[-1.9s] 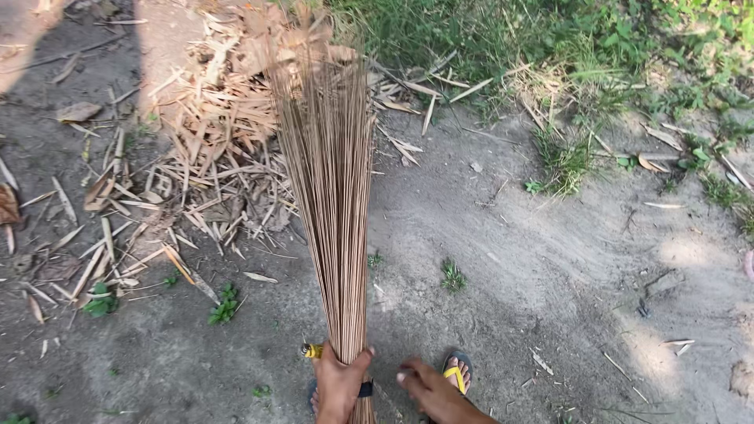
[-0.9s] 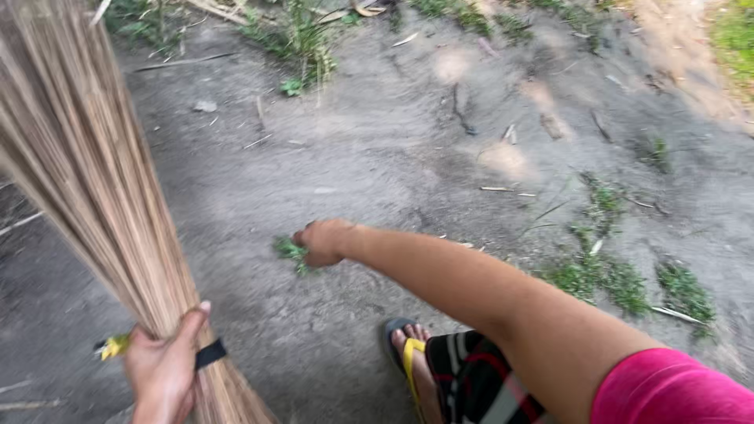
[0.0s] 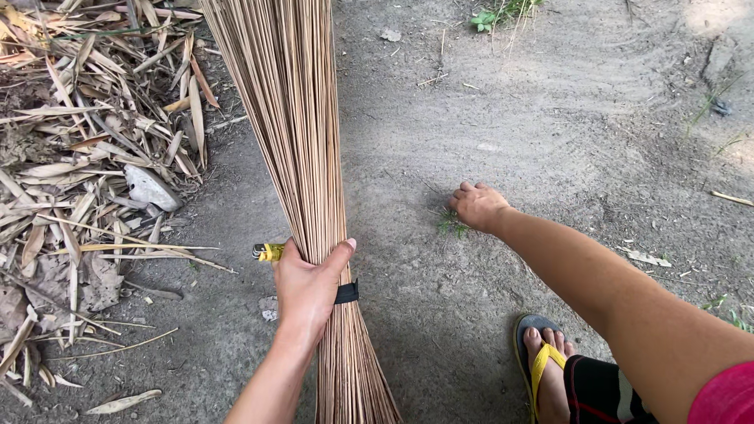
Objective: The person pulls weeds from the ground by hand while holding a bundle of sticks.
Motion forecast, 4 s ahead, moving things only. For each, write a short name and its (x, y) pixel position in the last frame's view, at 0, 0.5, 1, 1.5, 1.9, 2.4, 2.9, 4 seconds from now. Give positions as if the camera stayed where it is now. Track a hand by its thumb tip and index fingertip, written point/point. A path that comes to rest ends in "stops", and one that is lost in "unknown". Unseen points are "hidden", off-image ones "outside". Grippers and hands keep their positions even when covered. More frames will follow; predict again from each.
yellow lighter: (269, 252) (263, 256) (262, 251) (262, 253) (267, 251) (261, 247) (261, 247) (253, 252)
grassy weed tuft: (451, 219) (452, 220) (447, 223) (448, 220) (465, 224) (449, 224) (475, 228) (437, 221)
left hand: (349, 245)/(325, 241) (341, 249)/(322, 247) (342, 246)/(321, 242) (341, 254)/(317, 255) (345, 247)/(323, 245) (344, 250)/(321, 249) (343, 246)/(317, 242) (331, 248)/(307, 247)
right hand: (462, 214)/(452, 204) (455, 240)/(474, 247) (478, 223)/(440, 207) (457, 221)/(471, 233) (441, 260)/(441, 248) (466, 214)/(470, 209) (428, 288)/(439, 283) (398, 236)/(412, 244)

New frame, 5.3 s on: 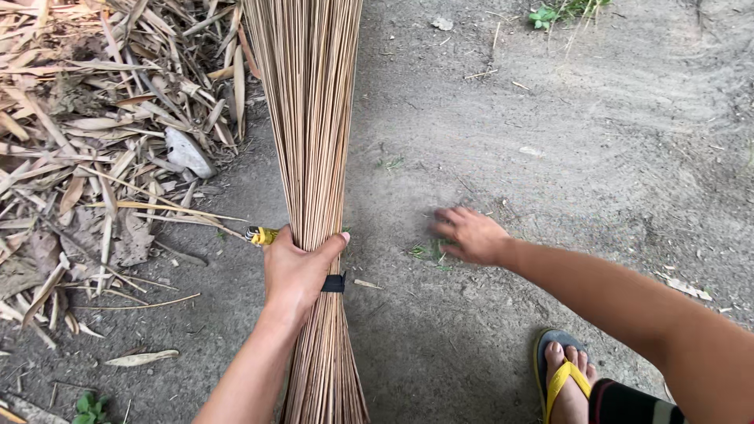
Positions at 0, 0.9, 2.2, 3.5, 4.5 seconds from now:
stick broom: (311, 147) (335, 121) (309, 147) (291, 159) (265, 168)
yellow lighter: (262, 237) (291, 207) (263, 214) (243, 225) (222, 238)
small grass sprig: hidden (413, 242) (417, 237) (395, 255) (378, 255)
left hand: (341, 237)/(319, 234) (378, 204)/(328, 195) (348, 218)/(296, 205) (327, 231)/(291, 221) (311, 237)/(272, 229)
right hand: (441, 249)/(427, 225) (427, 238)/(417, 229) (408, 265)/(417, 262) (410, 236)/(416, 234) (395, 261)/(404, 247)

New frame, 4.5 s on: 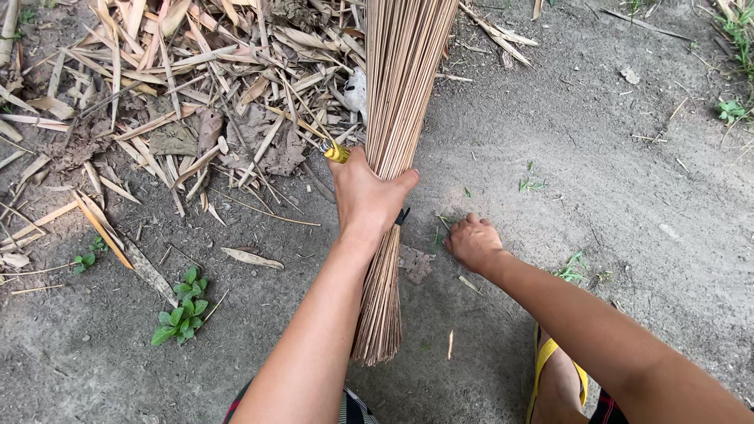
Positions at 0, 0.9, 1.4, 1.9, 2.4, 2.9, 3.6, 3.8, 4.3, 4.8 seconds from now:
stick broom: (398, 100) (373, 107) (392, 105) (316, 116) (104, 334) outside outside outside outside outside
yellow lighter: (336, 152) (315, 156) (336, 159) (282, 187) outside outside outside outside outside outside
leafy weed cluster: (181, 309) (181, 309) (181, 309) (181, 309) (281, 408) outside outside outside outside outside
left hand: (415, 176)/(377, 161) (398, 169)/(349, 155) (416, 174)/(375, 162) (363, 166)/(297, 160) (226, 410)/outside outside outside outside outside outside
right hand: (448, 244)/(459, 234) (465, 109)/(468, 128) (469, 246)/(460, 236) (395, 224)/(380, 218) (299, 406)/(285, 415) (280, 405)/(273, 401) (226, 390)/(205, 374) outside/(238, 417) (274, 409)/(269, 399) (300, 395)/(286, 381)

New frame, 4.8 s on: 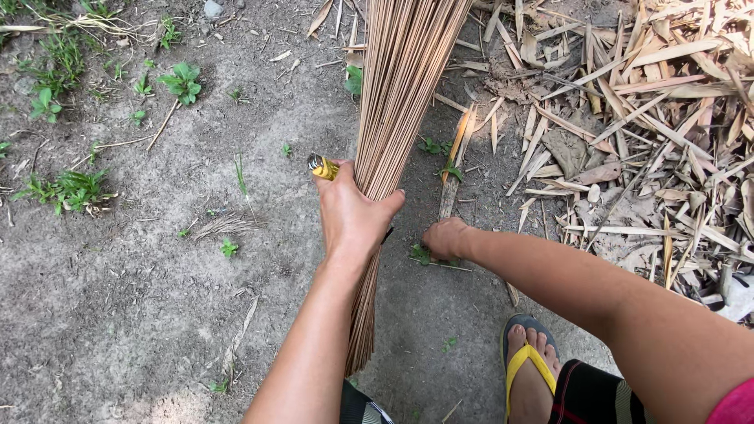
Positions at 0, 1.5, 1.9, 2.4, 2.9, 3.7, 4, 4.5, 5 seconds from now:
stick broom: (395, 106) (403, 115) (403, 113) (402, 119) (400, 104) (406, 90) (405, 99) (417, 98) (430, 63)
yellow lighter: (323, 167) (333, 173) (332, 169) (331, 176) (329, 177) (328, 181) (332, 181) (334, 177) (354, 137)
leafy weed cluster: (424, 252) (479, 190) (501, 160) (501, 160) (501, 160) (501, 160) (501, 160) (501, 160) (499, 145)
small dark green weed: (435, 146) (435, 146) (435, 146) (435, 146) (435, 146) (443, 144) (447, 143) (462, 156) (463, 126)
left hand: (398, 197)/(343, 162) (411, 201)/(357, 167) (407, 195)/(353, 162) (407, 204)/(359, 173) (406, 201)/(357, 174) (401, 204)/(346, 176) (399, 206)/(351, 178) (402, 208)/(354, 177) (429, 163)/(376, 131)
right hand: (435, 261)/(438, 245) (460, 190)/(477, 201) (424, 268)/(439, 251) (445, 189)/(457, 192) (441, 214)/(440, 212) (450, 161)/(435, 154) (451, 149)/(452, 151) (461, 155)/(472, 148) (506, 157)/(500, 143)

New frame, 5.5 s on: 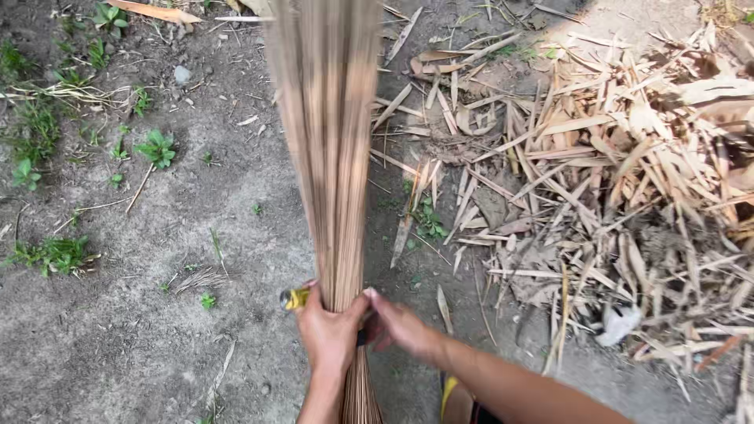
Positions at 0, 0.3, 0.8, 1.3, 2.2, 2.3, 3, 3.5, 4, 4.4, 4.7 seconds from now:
stick broom: (336, 200) (240, 252) (603, 374) (374, 370) (460, 224) (432, 233) (204, 153) (274, 173) (281, 165) stops
yellow lighter: (295, 299) outside outside outside outside outside (187, 252) (251, 248) (263, 213) stops
broad-leaved weed: (286, 154) (286, 154) (286, 154) (286, 154) (286, 154) (286, 154) (286, 154) (348, 164) (341, 165) (340, 160) hidden
left hand: (365, 293)/(326, 280) outside/(338, 406) outside outside outside outside (257, 236)/(222, 238) (299, 244)/(270, 240) (300, 228)/(281, 214) (299, 229)/(280, 215) (295, 230)/(275, 211)
right hand: (374, 293)/(363, 315) outside outside outside outside/(465, 412) outside/(434, 408) (358, 211)/(357, 196) (355, 163)/(362, 160) (347, 165)/(357, 162) (347, 188)/(356, 183) (387, 140)/(393, 123)

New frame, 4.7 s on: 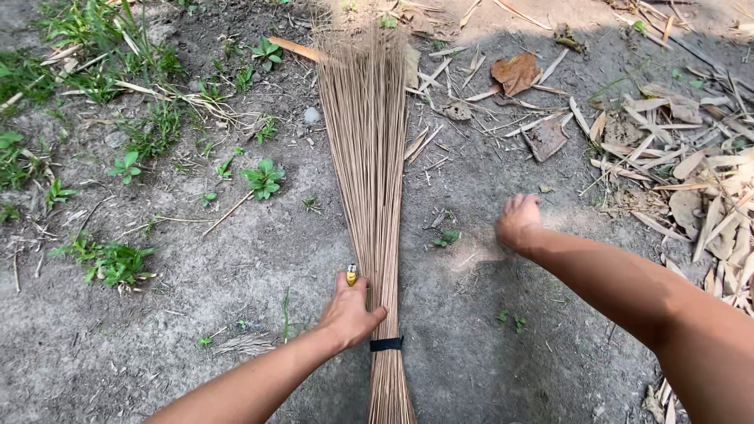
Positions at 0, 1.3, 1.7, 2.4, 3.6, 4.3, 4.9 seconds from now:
stick broom: (375, 224) (404, 193) stops
yellow lighter: (351, 276) (329, 248) (175, 204) (170, 213) (200, 209) (209, 210) (244, 209)
tiny light green seedling: (209, 379) (209, 379) (209, 379) (209, 379) (283, 313) (350, 265) (355, 272)
left hand: (383, 310)/(365, 279) (357, 296)/(343, 265) (205, 237)/(205, 240) (195, 243)/(190, 250) (217, 244)/(206, 253) (224, 245)/(218, 254) (264, 233)/(256, 229)
right hand: (503, 237)/(513, 221) (503, 198)/(507, 197) (308, 216)/(296, 210) (306, 274)/(311, 271) (291, 298)/(306, 295) (347, 253)/(353, 246) (299, 222)/(302, 209)

